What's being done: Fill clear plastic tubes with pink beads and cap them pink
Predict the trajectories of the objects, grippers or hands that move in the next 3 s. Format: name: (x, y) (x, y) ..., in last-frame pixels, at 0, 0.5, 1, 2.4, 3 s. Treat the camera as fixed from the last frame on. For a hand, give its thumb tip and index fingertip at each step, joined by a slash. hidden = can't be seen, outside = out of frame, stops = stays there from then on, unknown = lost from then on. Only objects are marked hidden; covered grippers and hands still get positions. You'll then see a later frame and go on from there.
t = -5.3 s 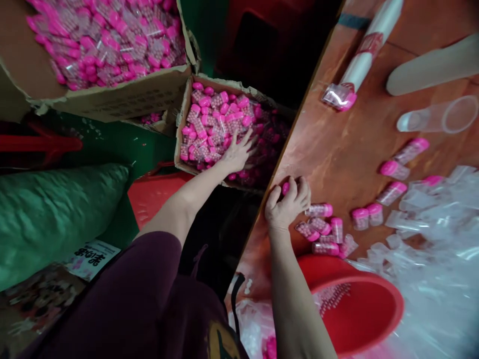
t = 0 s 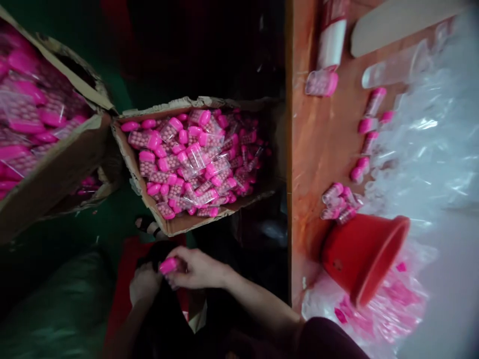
pink-capped bead tube: (171, 266) (235, 160) hidden hidden hidden
cluster of pink-capped bead tubes: (341, 202) (341, 202) (341, 202) (343, 191) (287, 180)
left hand: (157, 266)/(155, 270) (163, 257)/(158, 264) (148, 266)/(143, 266) (359, 157)/(355, 141) (285, 167)/(277, 153)
right hand: (168, 273)/(167, 257) (222, 163)/(232, 146) (236, 164)/(249, 150) (326, 190)/(335, 189) (274, 189)/(277, 171)

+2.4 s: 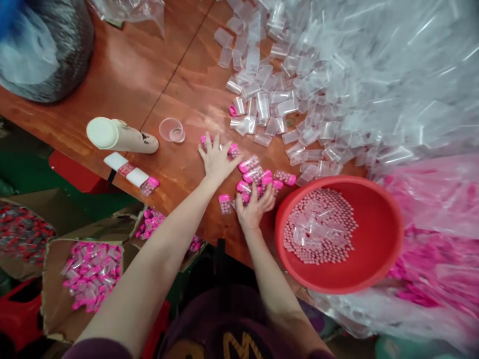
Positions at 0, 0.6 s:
cluster of pink-capped bead tubes: (257, 182) (185, 223)
left hand: (239, 154)/(231, 143) (178, 218)/(176, 210)
right hand: (239, 194)/(253, 183) (183, 232)/(183, 218)

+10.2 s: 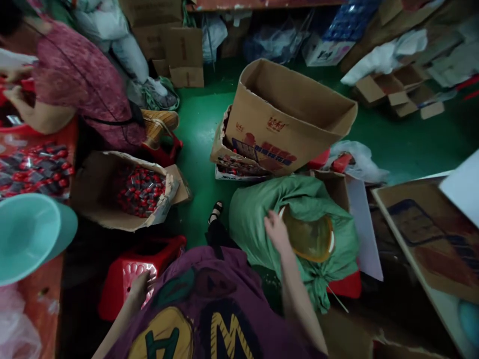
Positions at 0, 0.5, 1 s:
large printed cardboard box with red-capped tubes: (288, 118) (296, 101) (295, 105)
right hand: (267, 216)/(268, 210) (291, 138)/(294, 134) (295, 147)/(295, 148)

